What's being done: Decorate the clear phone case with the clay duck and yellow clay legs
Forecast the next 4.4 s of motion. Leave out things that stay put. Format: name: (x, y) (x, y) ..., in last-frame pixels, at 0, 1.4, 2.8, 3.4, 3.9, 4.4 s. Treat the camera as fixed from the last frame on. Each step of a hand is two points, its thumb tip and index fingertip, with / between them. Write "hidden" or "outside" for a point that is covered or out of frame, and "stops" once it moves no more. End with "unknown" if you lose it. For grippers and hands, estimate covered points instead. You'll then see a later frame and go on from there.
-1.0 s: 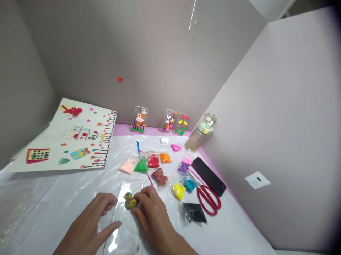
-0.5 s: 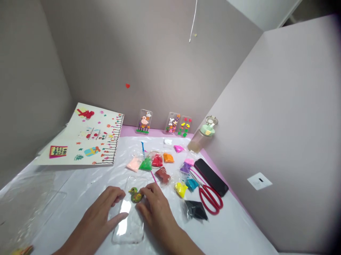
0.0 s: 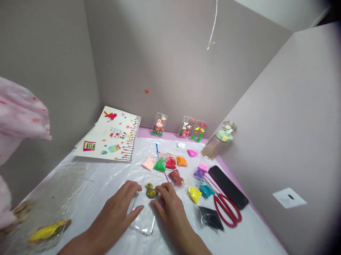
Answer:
thin white tape roll: (168, 161) (170, 162) (159, 205) (155, 222) (145, 217) (160, 203)
bag of bright red clay: (170, 164) (170, 164) (179, 156) stops
left hand: (138, 204)/(142, 195) (141, 200)/(127, 209) (141, 191)/(150, 207) (143, 204)/(141, 221) (136, 197)/(138, 211) (135, 193)/(138, 206)
right hand: (157, 202)/(152, 191) (174, 168)/(174, 162) (174, 193)/(172, 193) (171, 202)/(162, 206) (169, 211)/(158, 198) (180, 191)/(172, 185)

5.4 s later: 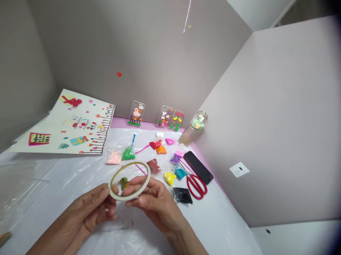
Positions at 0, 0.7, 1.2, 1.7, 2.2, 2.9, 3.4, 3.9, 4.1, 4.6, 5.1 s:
thin white tape roll: (130, 181) (137, 191) (134, 200) (132, 208) (140, 246) (140, 247) (140, 247) (138, 252) (143, 242) stops
red-handled scissors: (194, 183) (194, 183) (194, 183) (194, 183) (194, 183) (212, 201) (169, 242) (160, 248) (161, 254) (164, 233) (164, 226)
short white tape strip: hidden hidden hidden hidden hidden hidden hidden (123, 231) (122, 222) (115, 193) (114, 192)
left hand: (111, 187)/(117, 195) (119, 211)/(119, 203) (110, 211)/(118, 203) (113, 217)/(117, 209) (129, 228)/(124, 237) (131, 221)/(125, 232) (127, 223)/(126, 229) (124, 228)/(123, 237) (119, 213)/(117, 217) (115, 193)/(113, 195) (114, 191)/(112, 194)
right hand: (138, 202)/(131, 183) (127, 201)/(129, 175) (114, 212)/(120, 194) (110, 224)/(120, 215) (183, 203)/(176, 199) (210, 213)/(200, 183) outside/(160, 232) outside/(153, 235) (162, 251)/(155, 238) (160, 220)/(158, 210) (130, 186)/(126, 173)

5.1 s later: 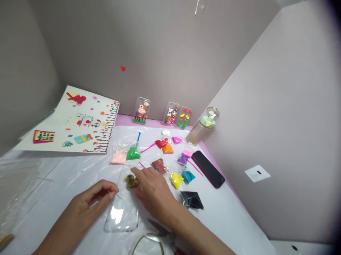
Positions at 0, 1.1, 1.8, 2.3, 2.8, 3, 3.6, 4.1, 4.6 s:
green-yellow clay duck: (132, 182) (133, 172) (114, 189) (115, 218) (125, 212) stops
short white tape strip: (118, 195) (135, 181) (140, 181) (134, 184) (130, 186) (125, 192) (123, 191) (123, 191) (127, 190)
left hand: (118, 194)/(116, 196) (118, 185)/(115, 177) (121, 203)/(115, 185) (109, 220)/(114, 201) (108, 201)/(112, 188) (108, 200)/(119, 190) (109, 202)/(123, 193) (103, 207)/(126, 195) (104, 205)/(124, 195)
right hand: (135, 188)/(131, 174) (133, 180)/(138, 177) (139, 177)/(143, 174) (135, 180)/(139, 176) (134, 187)/(131, 188) (132, 192)/(125, 193) (128, 189)/(121, 194) (128, 190)/(124, 192) (134, 184)/(133, 178)

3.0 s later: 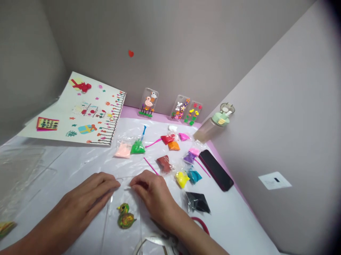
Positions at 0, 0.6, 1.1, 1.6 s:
left hand: (111, 195)/(121, 185) (111, 197)/(126, 189) (106, 200)/(129, 190) (106, 199)/(127, 190)
right hand: (135, 188)/(128, 190) (131, 185)/(124, 189) (131, 185)/(127, 187) (138, 180)/(136, 173)

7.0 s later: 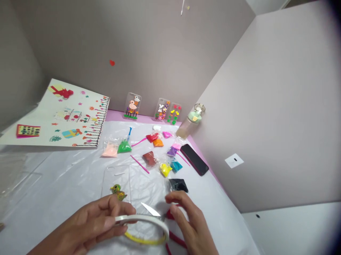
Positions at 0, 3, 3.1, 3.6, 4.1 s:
thin white tape roll: (143, 229) hidden (108, 248) (93, 233) (90, 228)
short white tape strip: hidden (123, 229) (119, 223) (108, 200) (110, 190)
right hand: (172, 208)/(166, 206) (124, 240)/(126, 228) (118, 233)/(123, 226) (108, 199)/(112, 201) (110, 186)/(115, 187)

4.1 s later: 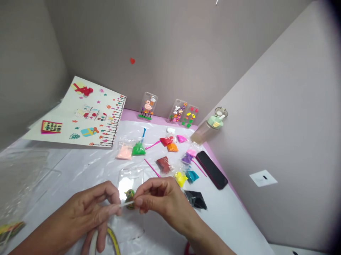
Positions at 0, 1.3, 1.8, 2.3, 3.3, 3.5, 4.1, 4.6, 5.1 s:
thin white tape roll: (104, 242) (118, 225) (103, 194) (91, 169) stops
short white tape strip: (127, 203) (132, 177) (136, 177) (134, 181) (134, 180) (134, 181) (133, 181) (134, 179) (132, 183)
left hand: (122, 203)/(115, 210) (117, 198)/(122, 185) unknown
right hand: (130, 203)/(133, 202) (140, 176)/(138, 175) (143, 175)/(141, 172) (143, 180)/(138, 177) (140, 180)/(136, 174) (140, 180)/(136, 175) (140, 181)/(141, 169) (147, 178)/(144, 166) (139, 185)/(142, 176)

